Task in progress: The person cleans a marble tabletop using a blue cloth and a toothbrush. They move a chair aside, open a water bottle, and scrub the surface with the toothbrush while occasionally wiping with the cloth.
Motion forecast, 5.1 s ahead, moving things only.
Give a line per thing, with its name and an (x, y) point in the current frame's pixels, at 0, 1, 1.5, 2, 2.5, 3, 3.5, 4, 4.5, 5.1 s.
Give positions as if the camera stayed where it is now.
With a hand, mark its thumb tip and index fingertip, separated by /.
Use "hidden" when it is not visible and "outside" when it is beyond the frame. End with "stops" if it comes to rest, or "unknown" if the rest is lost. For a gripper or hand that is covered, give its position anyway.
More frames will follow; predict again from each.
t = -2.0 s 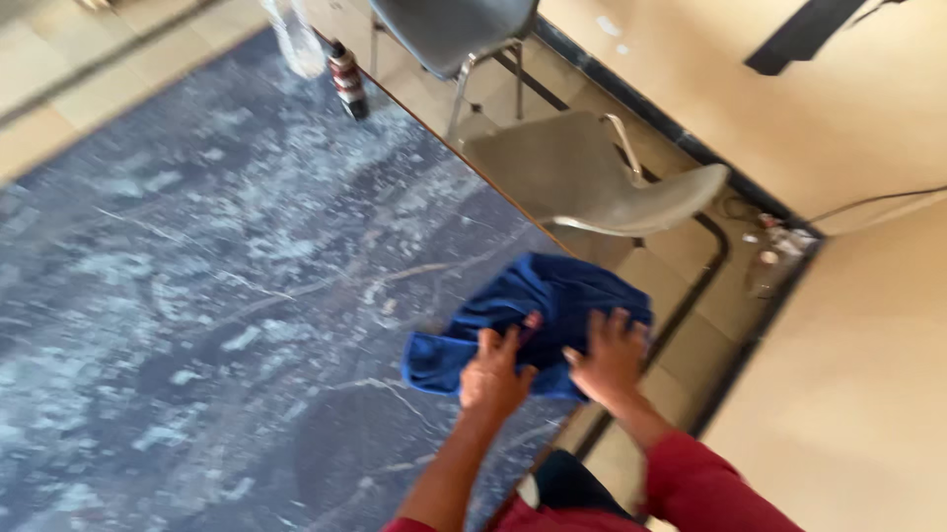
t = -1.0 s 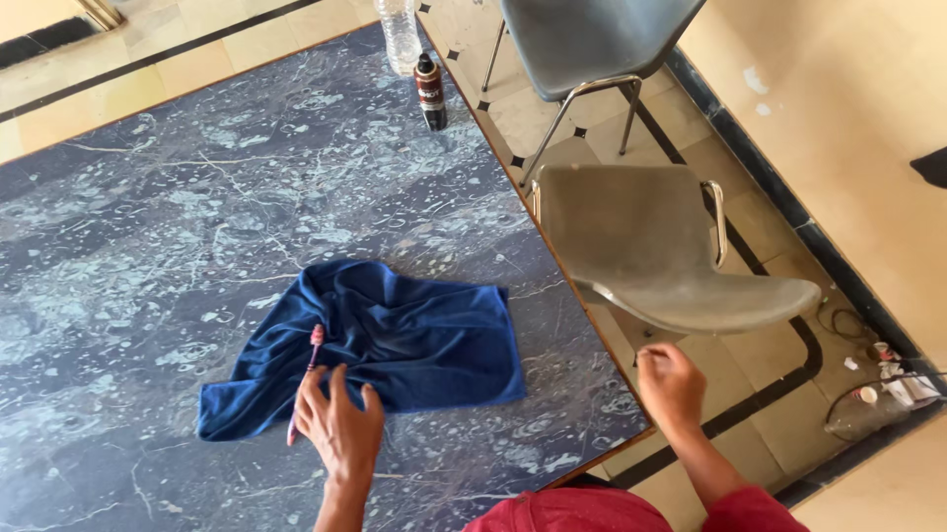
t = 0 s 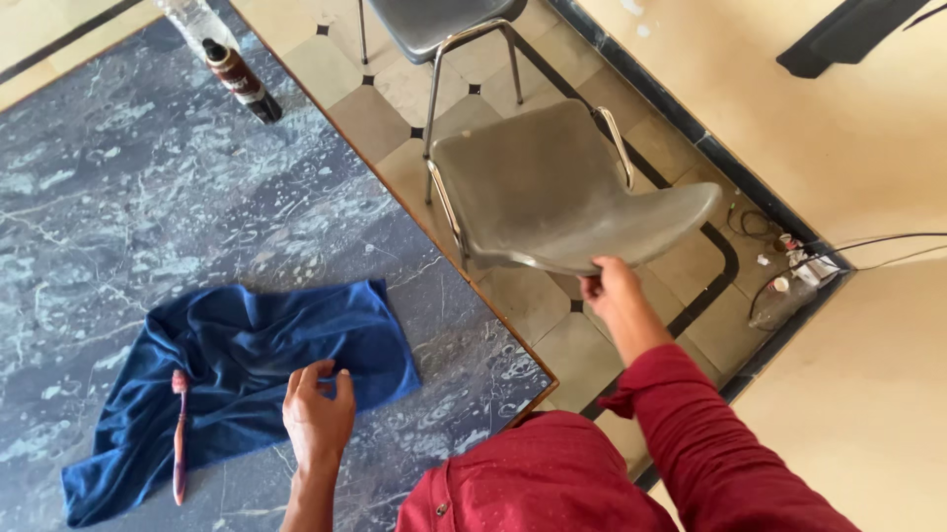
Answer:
olive-grey plastic chair: (550, 199) (592, 214) (438, 227) (438, 227) (438, 227) (438, 227) (438, 227) (438, 227) hidden hidden
clear plastic water bottle: (200, 22) (200, 22) (200, 22) (200, 22) (243, 9) (136, 85) (228, 359) (189, 422) (139, 460) (40, 447)
left hand: (342, 373)/(330, 366) (265, 384)/(249, 377) (229, 418)/(164, 400) (233, 405)/(165, 387) (225, 402)/(159, 385) (217, 406)/(152, 391) (139, 490)/(29, 496) outside outside outside
right hand: (597, 259)/(594, 264) (685, 213)/(708, 206) (338, 237)/(345, 227) (127, 47)/outside outside outside (46, 387)/outside (2, 480)/(6, 449) outside outside

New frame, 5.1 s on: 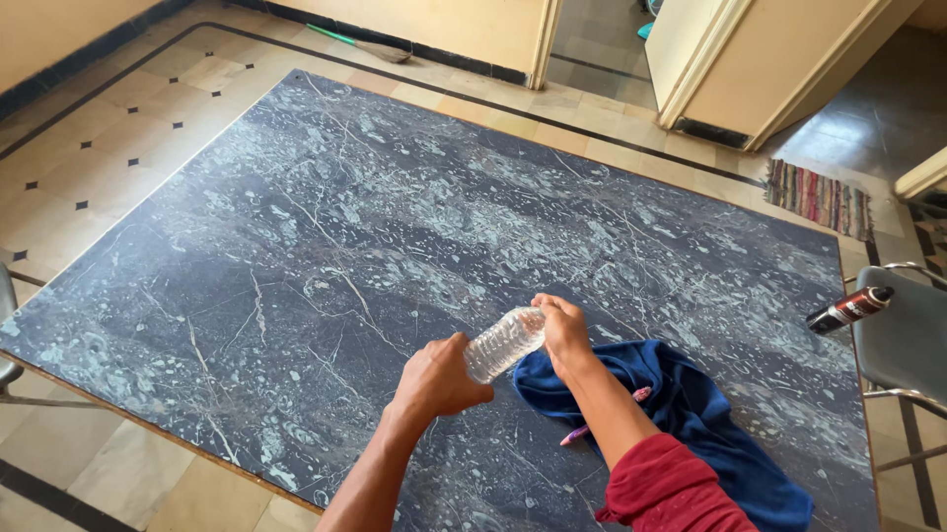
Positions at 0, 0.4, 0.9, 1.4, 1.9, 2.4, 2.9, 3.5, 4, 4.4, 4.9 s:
clear plastic water bottle: (505, 343) (513, 318) (512, 326) (453, 321) (399, 286) (385, 283) (366, 303) (373, 344) (387, 351) stops
left hand: (483, 393)/(463, 358) (494, 377)/(470, 338) (504, 391)/(473, 355) (429, 370)/(406, 332) (381, 331)/(359, 310) (298, 222)/(309, 233) (298, 238)/(322, 246) (347, 269)/(353, 267) (350, 269)/(371, 265) (354, 271)/(375, 265) (350, 271)/(355, 269)
right hand: (546, 299)/(533, 298) (553, 268)/(539, 270) (551, 272)/(537, 268) (475, 262)/(466, 263) (385, 229)/(399, 211) (343, 190)/(341, 169) (322, 217)/(325, 211) (321, 264)/(319, 256) (331, 273)/(330, 266) stops

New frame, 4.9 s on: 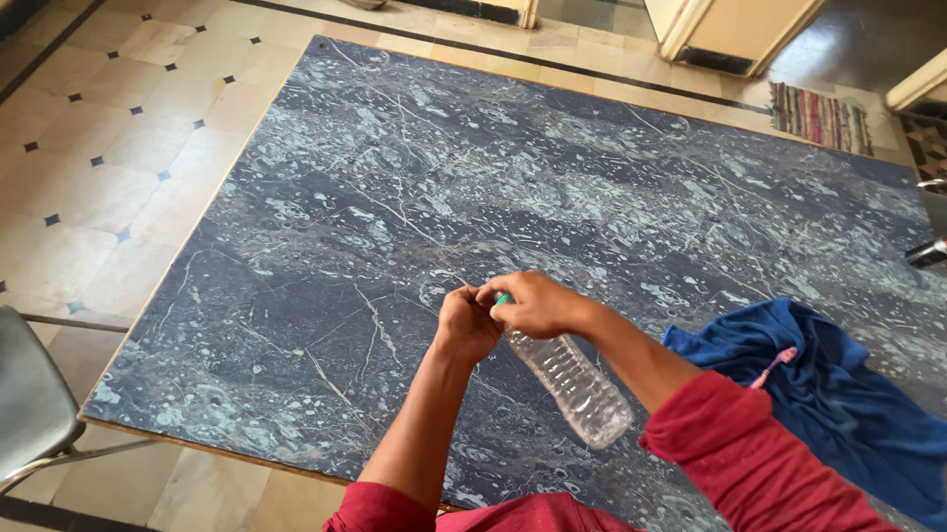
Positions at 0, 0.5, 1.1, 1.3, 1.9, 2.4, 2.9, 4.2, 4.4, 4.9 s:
clear plastic water bottle: (570, 381) (587, 379) (618, 396) (624, 397) (608, 394) (599, 401) (546, 400) (524, 373) (502, 364) (489, 374)
left hand: (477, 289)/(488, 288) (438, 243)/(445, 235) (493, 65)/(503, 64) (486, 86)/(493, 86) (456, 90)/(471, 92) (494, 305)/(494, 291) (580, 401)/(558, 365) (540, 405)/(538, 337) (520, 390)/(510, 323) (513, 399)/(493, 331)
right hand: (502, 311)/(483, 300) (559, 302)/(543, 275) (602, 318)/(591, 290) (609, 321)/(598, 292) (598, 323)/(589, 296) (595, 330)/(588, 308) (580, 325)/(572, 318) (653, 289)/(668, 305) (820, 194)/(835, 229) (822, 168)/(806, 162)

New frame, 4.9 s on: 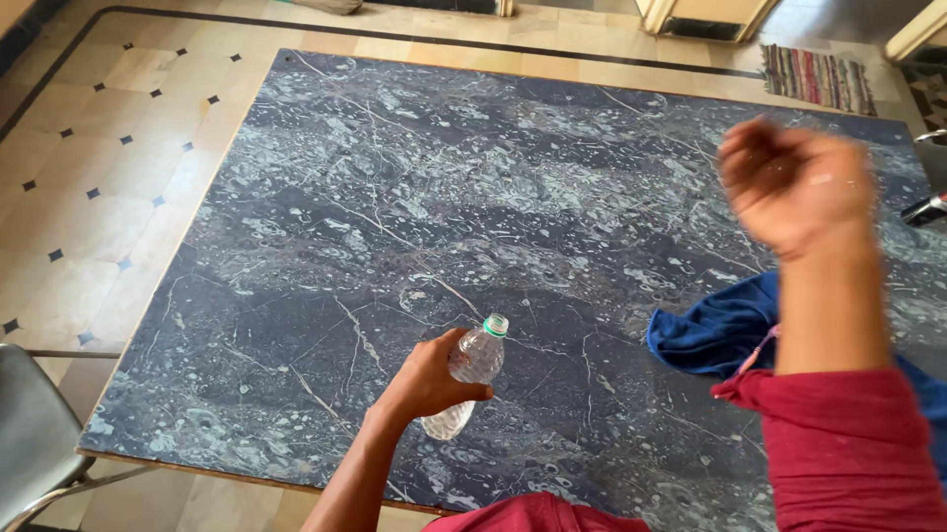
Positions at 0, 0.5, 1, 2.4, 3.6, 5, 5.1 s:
clear plastic water bottle: (466, 375) (473, 386) (464, 378) (414, 361) (379, 386) (301, 394) (301, 394)
left hand: (490, 399)/(469, 331) (495, 399)/(477, 331) (490, 397)/(470, 341) (437, 379)/(404, 330) (397, 410)/(369, 382) (511, 418)/(488, 403) (537, 419)/(516, 404)
right hand: (785, 135)/(767, 131) (630, 307)/(618, 306) (715, 253)/(715, 246) (617, 369)/(616, 372) (577, 399)/(576, 400) (727, 390)/(738, 393) (741, 381)/(758, 390)

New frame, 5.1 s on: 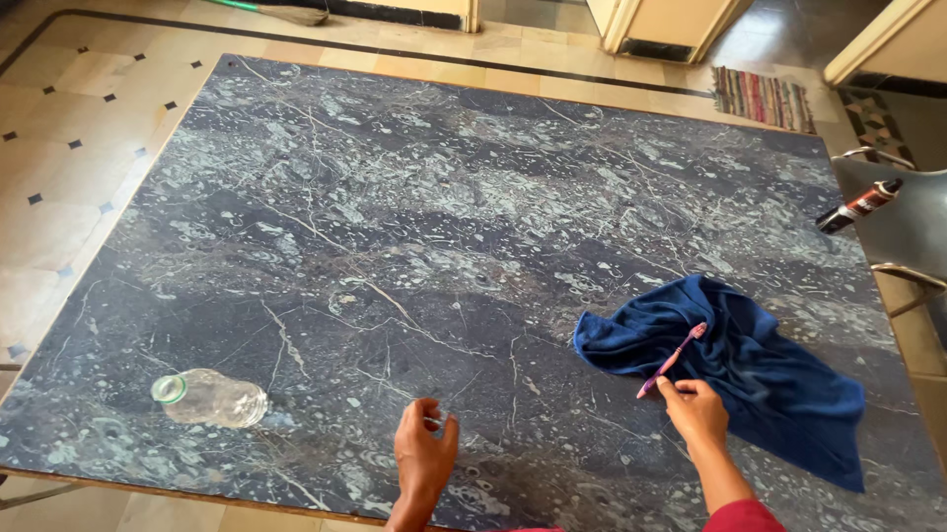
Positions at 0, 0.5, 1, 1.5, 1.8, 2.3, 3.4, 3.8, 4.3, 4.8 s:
pink and purple toothbrush: (670, 361) (673, 355) (666, 366) (590, 353) (534, 322) (485, 286) (526, 240) (475, 299) (462, 290) (480, 233)
left hand: (451, 417)/(432, 402) (444, 399)/(423, 389) (400, 372)/(349, 386) (402, 364)/(351, 381) (400, 354)/(347, 371) (404, 352)/(351, 371) (405, 354)/(352, 374) (416, 352)/(359, 368) (416, 321)/(386, 293) (407, 299)/(379, 272)
right hand: (658, 377)/(676, 386) (645, 374)/(664, 381) (637, 396)/(648, 398) (573, 391)/(570, 393) (537, 364)/(542, 364) (500, 315)/(497, 304) (528, 269)/(530, 265) (497, 325)/(496, 317) (483, 323)/(485, 318) (496, 263)/(502, 263)

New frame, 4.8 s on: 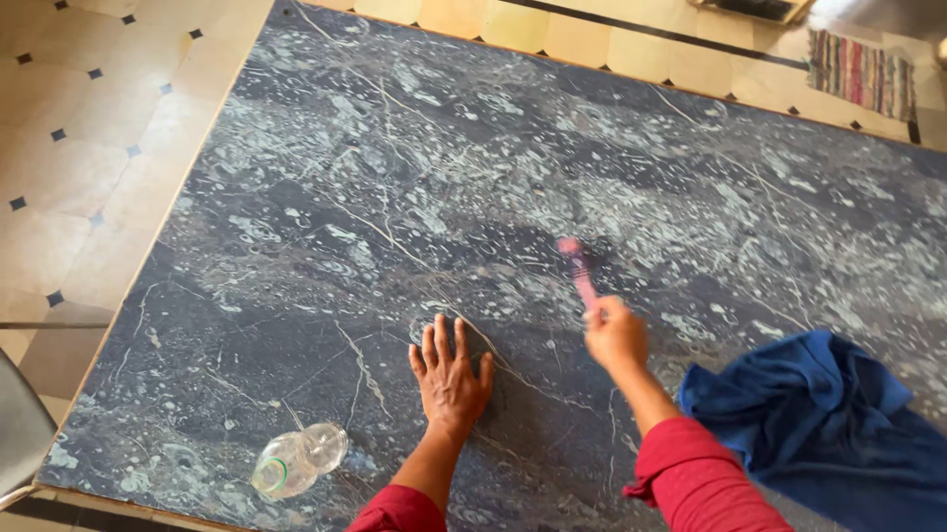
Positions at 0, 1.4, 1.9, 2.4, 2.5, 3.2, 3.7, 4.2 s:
pink and purple toothbrush: (583, 284) (505, 218) (503, 226) (532, 261) (616, 244) (535, 316) (578, 344) (567, 421)
left hand: (489, 353)/(456, 318) (483, 353)/(453, 316) (482, 352)/(451, 315) (482, 352)/(450, 315) (481, 353)/(450, 316) (487, 352)/(454, 316) (475, 354)/(453, 324) (454, 426)/(447, 396)
right hand: (588, 309)/(595, 308) (530, 240)/(531, 241) (526, 246)/(530, 242) (551, 283)/(555, 286) (604, 270)/(603, 271) (560, 342)/(564, 343) (598, 378)/(602, 378) (588, 454)/(593, 453)

